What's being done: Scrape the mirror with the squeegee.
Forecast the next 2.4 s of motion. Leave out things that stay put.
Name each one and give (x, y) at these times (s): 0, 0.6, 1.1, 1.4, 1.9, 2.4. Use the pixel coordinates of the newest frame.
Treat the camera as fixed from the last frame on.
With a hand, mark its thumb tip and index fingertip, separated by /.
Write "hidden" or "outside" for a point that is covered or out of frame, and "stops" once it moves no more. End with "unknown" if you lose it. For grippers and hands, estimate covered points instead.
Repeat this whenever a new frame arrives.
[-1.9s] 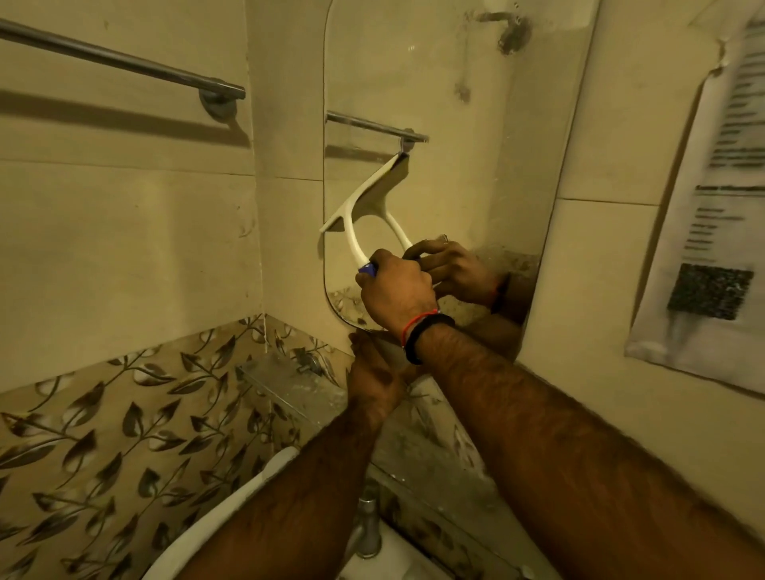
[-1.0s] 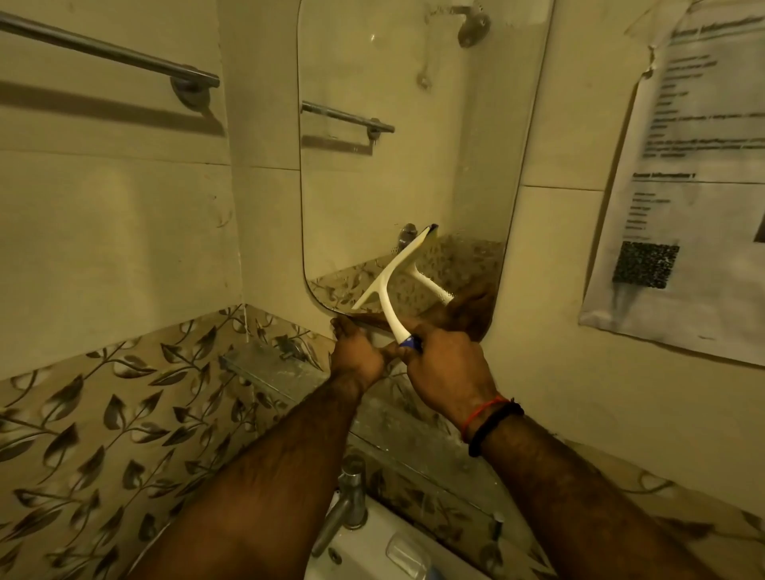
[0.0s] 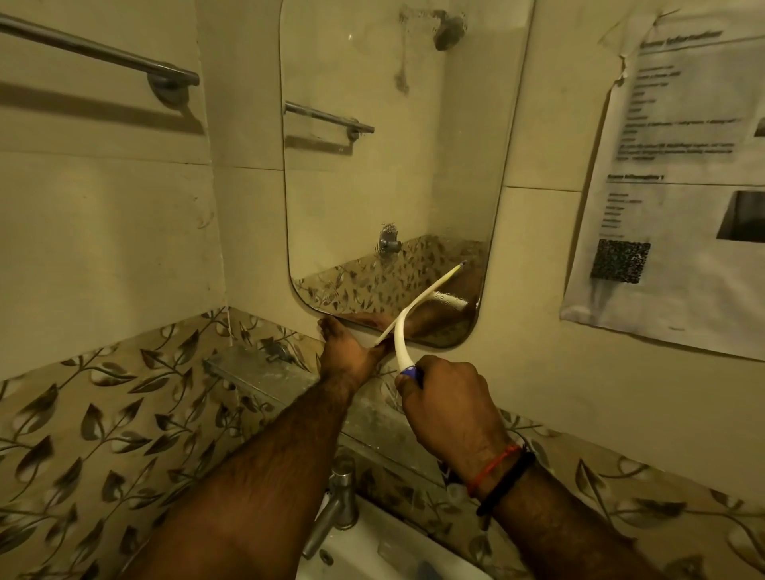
white and blue squeegee: (402, 352) (403, 352) (407, 363) (376, 302) (327, 135) (312, 96)
left hand: (398, 338)/(324, 314) (400, 345)/(326, 314) (386, 351)/(328, 317) unknown
right hand: (400, 363)/(411, 368) (399, 363)/(409, 371) (396, 365)/(407, 386) (360, 303)/(369, 326) (324, 159)/(337, 158) (304, 129)/(317, 117)

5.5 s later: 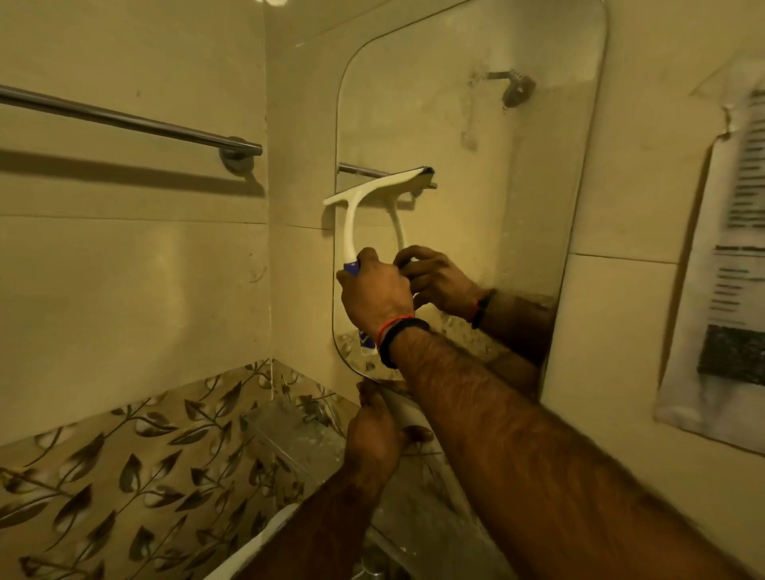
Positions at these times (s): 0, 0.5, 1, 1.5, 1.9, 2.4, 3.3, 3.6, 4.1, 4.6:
white and blue squeegee: (349, 243) (369, 303) (389, 335) (408, 364) (421, 387) (410, 405) (393, 452) (387, 462) (382, 447) (441, 271)
left hand: (402, 414)/(361, 381) (410, 417)/(386, 396) (423, 427)/(397, 399) (406, 414)/(380, 395) (407, 409)/(364, 386) (388, 420)/(373, 381) (369, 431)/(356, 374) (368, 438)/(351, 380) (355, 431)/(342, 377) (388, 424)/(382, 412)
right hand: (342, 267)/(357, 265) (371, 324)/(383, 326) (395, 353)/(409, 364) (409, 383)/(420, 383) (414, 410)/(427, 402) (398, 425)/(412, 415) (371, 462)/(383, 460) (368, 474)/(374, 476) (361, 460)/(367, 464) (414, 284)/(427, 295)

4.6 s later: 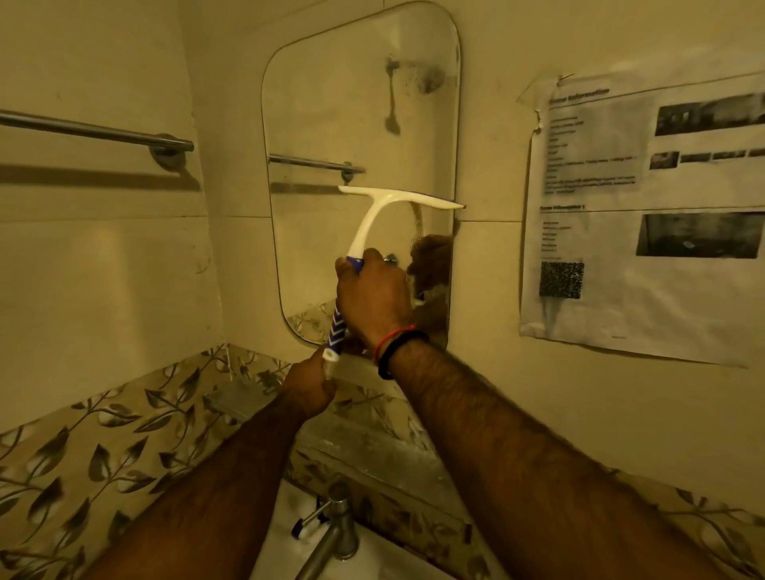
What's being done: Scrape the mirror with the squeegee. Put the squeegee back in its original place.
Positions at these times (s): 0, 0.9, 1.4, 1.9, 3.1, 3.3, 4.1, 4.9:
white and blue squeegee: (360, 242) (365, 347) (362, 381) (354, 393) (348, 419) (365, 412) (568, 440) outside
left hand: (337, 377)/(331, 369) (350, 373)/(331, 347) (351, 391)/(336, 345) (341, 393)/(327, 345) (334, 390)/(287, 347) (336, 389)/(281, 345) (477, 373)/(419, 307) (688, 536)/(625, 421)
right hand: (339, 254)/(352, 262) (348, 355)/(353, 358) (342, 392)/(347, 394) (339, 402)/(342, 401) (332, 421)/(343, 404) (340, 414)/(359, 396) (497, 406)/(520, 399) outside

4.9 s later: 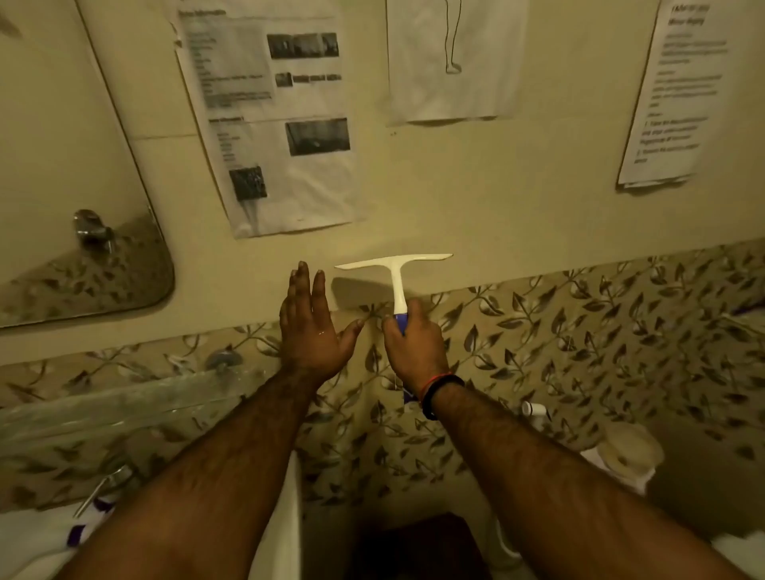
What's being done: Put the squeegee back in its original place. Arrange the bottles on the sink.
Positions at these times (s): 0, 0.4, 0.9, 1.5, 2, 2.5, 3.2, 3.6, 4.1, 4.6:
white and blue squeegee: (399, 301) (422, 384) (442, 474) (464, 555) outside outside outside stops
left hand: (359, 321)/(318, 273) (371, 395)/(331, 354) (390, 492)/(352, 448) outside/(385, 538) outside/(386, 563) outside/(383, 563) (414, 555)/(376, 513) (401, 503)/(360, 460) (290, 506)/(247, 469) (186, 547)/(127, 510)
right hand: (388, 314)/(396, 314) (411, 393)/(420, 389) (436, 493)/(444, 492) (457, 574)/(472, 577) outside outside (429, 547)/(448, 506) (419, 492)/(438, 449) (314, 479)/(333, 434) (207, 509)/(231, 459)

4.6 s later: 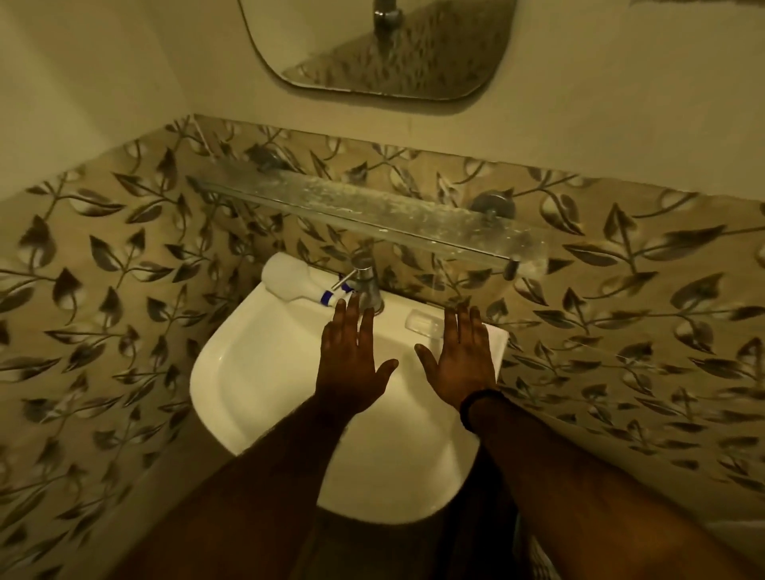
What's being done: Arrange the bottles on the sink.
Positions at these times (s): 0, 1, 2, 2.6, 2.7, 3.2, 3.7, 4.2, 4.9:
white trigger spray bottle: (300, 281) (300, 281) (300, 281) (300, 281) (300, 281) (300, 281) (298, 280) (297, 277) (291, 268)
left hand: (399, 363)/(365, 306) (414, 361)/(386, 317) (414, 366)/(388, 331) (358, 373)/(336, 347) (355, 369)/(334, 342) (336, 339)/(323, 315) (335, 316)/(328, 303) (321, 311)/(318, 306) (291, 259)/(293, 257)
right hand: (421, 343)/(452, 310) (432, 338)/(433, 314) (424, 336)/(442, 297) (411, 341)/(448, 325) (411, 336)/(456, 319) (372, 368)/(386, 361) (345, 313)/(350, 315) (344, 318)/(349, 319) (319, 302)/(325, 298)

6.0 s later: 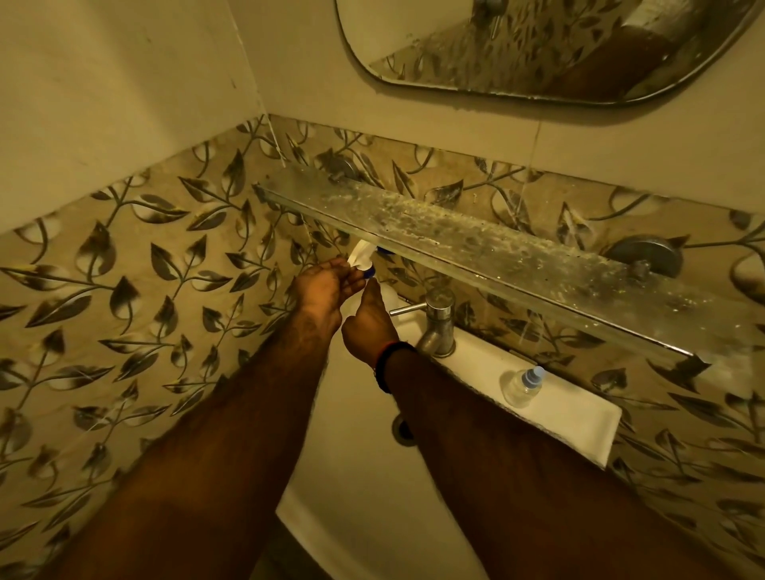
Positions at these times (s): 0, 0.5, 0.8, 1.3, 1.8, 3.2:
left hand: (347, 271)/(347, 264) (346, 269)/(345, 261) (345, 271)/(351, 268) (343, 273)/(355, 280) (343, 293)/(356, 311) (357, 320)/(361, 340)
right hand: (346, 326)/(370, 277) (352, 323)/(388, 285) (353, 327)/(396, 293) (368, 333)/(411, 297) (367, 335)/(399, 301) (438, 364)/(461, 351)

